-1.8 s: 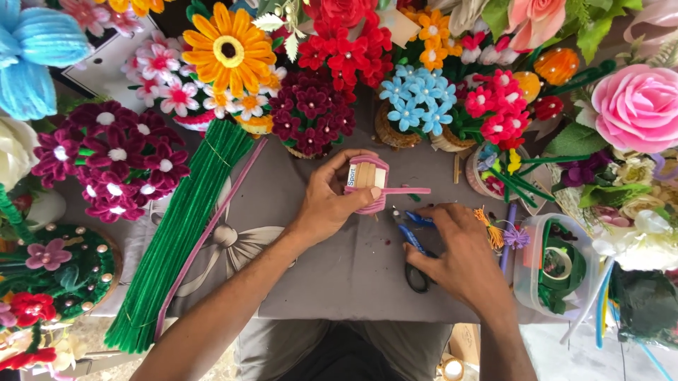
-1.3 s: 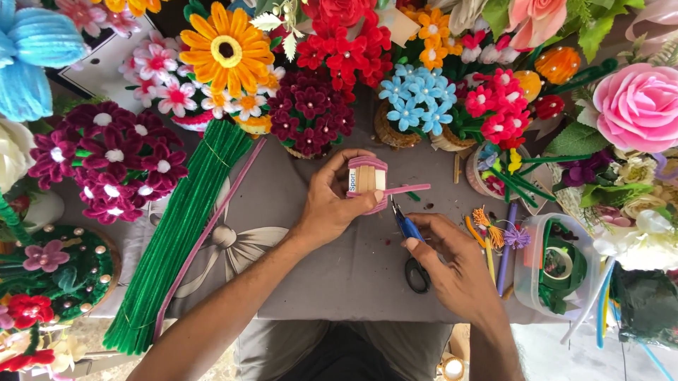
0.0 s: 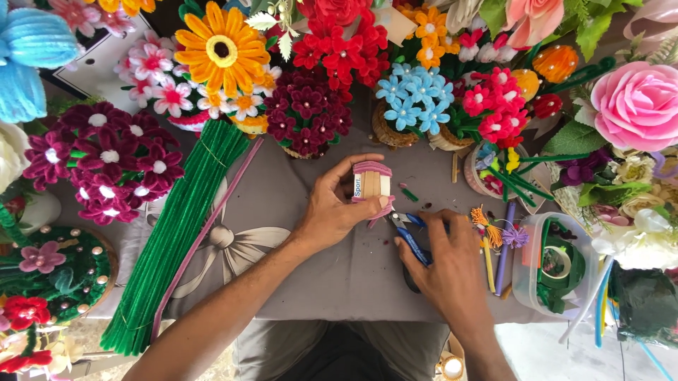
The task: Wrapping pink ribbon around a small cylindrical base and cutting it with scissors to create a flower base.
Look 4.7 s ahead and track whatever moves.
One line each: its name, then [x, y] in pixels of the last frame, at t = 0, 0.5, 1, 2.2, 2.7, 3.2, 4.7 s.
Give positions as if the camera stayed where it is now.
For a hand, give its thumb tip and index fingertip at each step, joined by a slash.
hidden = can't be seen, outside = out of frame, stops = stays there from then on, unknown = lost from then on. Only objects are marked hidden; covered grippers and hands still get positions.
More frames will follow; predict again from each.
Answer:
small cylindrical base wrapped in pink: [372, 187] [371, 186] [375, 187] [367, 185] [371, 188] [370, 189] [372, 207]
short pink pipe cleaner: [375, 221] [375, 221] hidden [410, 166] [386, 202] [383, 204] [387, 235]
left hand: [388, 203]/[384, 163] [389, 201]/[380, 167] [392, 209]/[384, 165] [386, 211]/[379, 160] [393, 209]/[387, 160] [392, 206]/[391, 163] [394, 226]/[401, 189]
right hand: [400, 242]/[420, 212] [400, 215]/[404, 206] [399, 203]/[393, 204] [418, 172]/[417, 167] [393, 212]/[396, 204] [385, 217]/[391, 208] [393, 210]/[387, 205]

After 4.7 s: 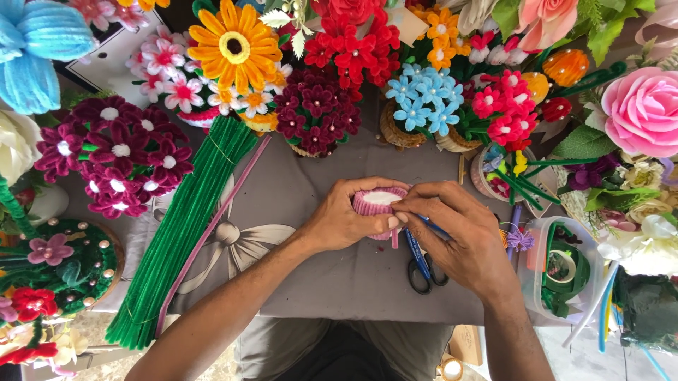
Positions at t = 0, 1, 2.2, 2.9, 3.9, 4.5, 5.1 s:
small cylindrical base wrapped in pink: [379, 206] [376, 191] [379, 193] [387, 191] [385, 188] [387, 195] [413, 204]
short pink pipe cleaner: [395, 235] [391, 213] [384, 203] hidden hidden hidden hidden
left hand: [401, 226]/[409, 189] [397, 200]/[397, 168] [379, 187]/[397, 165] [396, 209]/[391, 170] [399, 211]/[386, 167] [400, 220]/[392, 170] [425, 227]/[425, 182]
right hand: [401, 210]/[396, 204] [402, 207]/[407, 194] [388, 214]/[387, 221] [414, 217]/[421, 207] [410, 208]/[410, 202] [405, 211]/[402, 213] [253, 235]/[238, 235]

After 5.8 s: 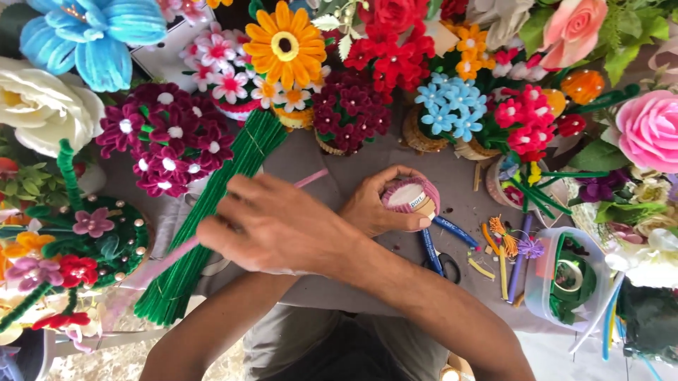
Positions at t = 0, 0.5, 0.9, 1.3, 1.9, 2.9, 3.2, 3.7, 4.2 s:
small cylindrical base wrapped in pink: [410, 200] [407, 196] [402, 190] [403, 191] [398, 186] [404, 188] [404, 190] stops
long pink pipe cleaner: [201, 238] [465, 104] [412, 230] [408, 256] [424, 244] [439, 274] [440, 276] [415, 271] [410, 272]
left hand: [425, 225]/[424, 178] [415, 205]/[420, 184] [415, 193]/[412, 177] [424, 207]/[419, 177] [413, 191]/[410, 166] [419, 200]/[418, 176] [419, 204]/[419, 180] [417, 204]/[416, 181] [420, 209]/[419, 186]
right hand: [217, 229]/[227, 238] [474, 190]/[494, 169] [419, 263]/[422, 252] [422, 205]/[431, 197] [455, 179]/[453, 174] [416, 214]/[418, 210] [414, 218]/[417, 215] [424, 217]/[425, 206] [424, 209]/[419, 193]

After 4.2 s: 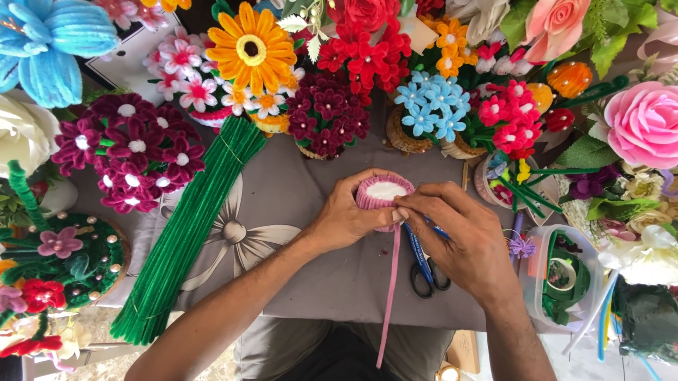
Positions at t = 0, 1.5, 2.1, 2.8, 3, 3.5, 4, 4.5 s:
small cylindrical base wrapped in pink: [383, 197] [373, 182] [388, 192] [376, 190] [373, 188] [370, 181] [378, 188] [381, 189]
blue-handled cutting pliers: [418, 239] [418, 239] [418, 239] [418, 239] [418, 239] [443, 247] [424, 232] [425, 230]
long pink pipe cleaner: [393, 280] [391, 271] [456, 294] [462, 254] [469, 249] [457, 197] [480, 194] [482, 199]
left hand: [403, 214]/[403, 188] [387, 183]/[388, 158] [395, 195]/[401, 173] [383, 193]/[392, 175] [373, 184]/[387, 172] [379, 181]/[380, 164] [390, 196]/[386, 166] [392, 202]/[389, 171]
right hand: [406, 215]/[400, 198] [386, 210]/[379, 220] [397, 216]/[394, 220] [431, 238]/[435, 210] [416, 269]/[442, 225] [428, 263]/[429, 242] [410, 244]/[408, 240] [412, 241]/[418, 260]

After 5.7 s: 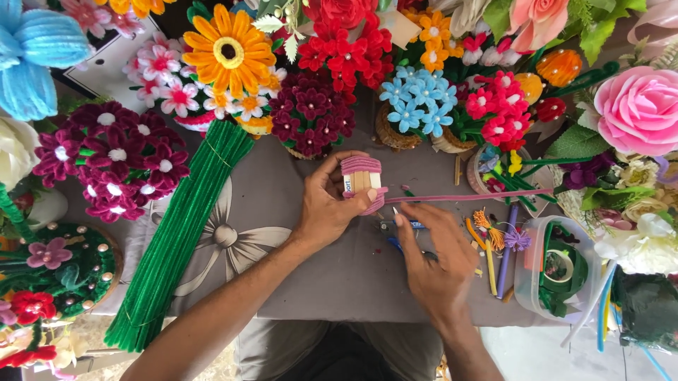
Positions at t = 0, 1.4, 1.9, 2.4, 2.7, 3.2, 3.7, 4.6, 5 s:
small cylindrical base wrapped in pink: [362, 183] [373, 188] [367, 185] [369, 187] [368, 188] [369, 190] [375, 200] [370, 206] [363, 186]
long pink pipe cleaner: [468, 197] [482, 186] [399, 197] [381, 211] [380, 211] [381, 213] [398, 265] [388, 276] [410, 259]
left hand: [374, 193]/[367, 161] [385, 206]/[379, 164] [384, 195]/[382, 158] [388, 199]/[388, 164] [388, 200]/[389, 166] [387, 200]/[391, 169] [392, 213]/[398, 183] [397, 229]/[398, 202] [380, 192]/[382, 169]
right hand: [399, 218]/[404, 208] [424, 181]/[426, 180] [400, 215]/[410, 199] [388, 222]/[383, 220] [388, 223]/[384, 220] [387, 227]/[383, 225] [397, 220]/[395, 205] [392, 215]/[383, 215] [396, 204]/[399, 196]

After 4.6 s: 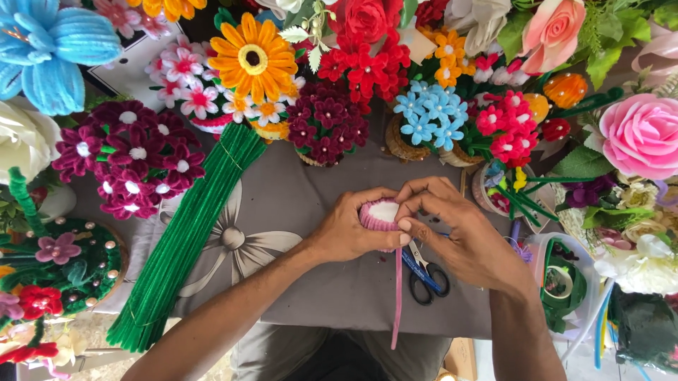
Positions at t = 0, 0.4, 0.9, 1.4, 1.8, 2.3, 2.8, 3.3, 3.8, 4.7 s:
small cylindrical base wrapped in pink: [381, 216] [376, 196] [374, 194] [394, 200] [389, 212] [377, 199] stops
blue-handled cutting pliers: [414, 262] [414, 262] [414, 262] [414, 262] [414, 262] [414, 262] [418, 242] [423, 240] [425, 240] [417, 245]
long pink pipe cleaner: [398, 286] [419, 270] [412, 270] [459, 293] [473, 294] [454, 208] [451, 207] [454, 208] [452, 203] [450, 211]
left hand: [409, 240]/[408, 212] [393, 202]/[394, 180] [384, 186]/[390, 171] [395, 200]/[403, 180] [397, 216]/[404, 198] [384, 206]/[389, 181] [384, 205]/[387, 181] [385, 205]/[384, 175] stops
right hand: [406, 226]/[395, 225] [410, 215]/[412, 207] [387, 216]/[380, 222] [410, 219]/[404, 222] [412, 229]/[403, 234] [438, 275]/[450, 265] [408, 264]/[426, 228] [421, 252]/[401, 247] [423, 250]/[409, 264] [402, 261]/[425, 230]

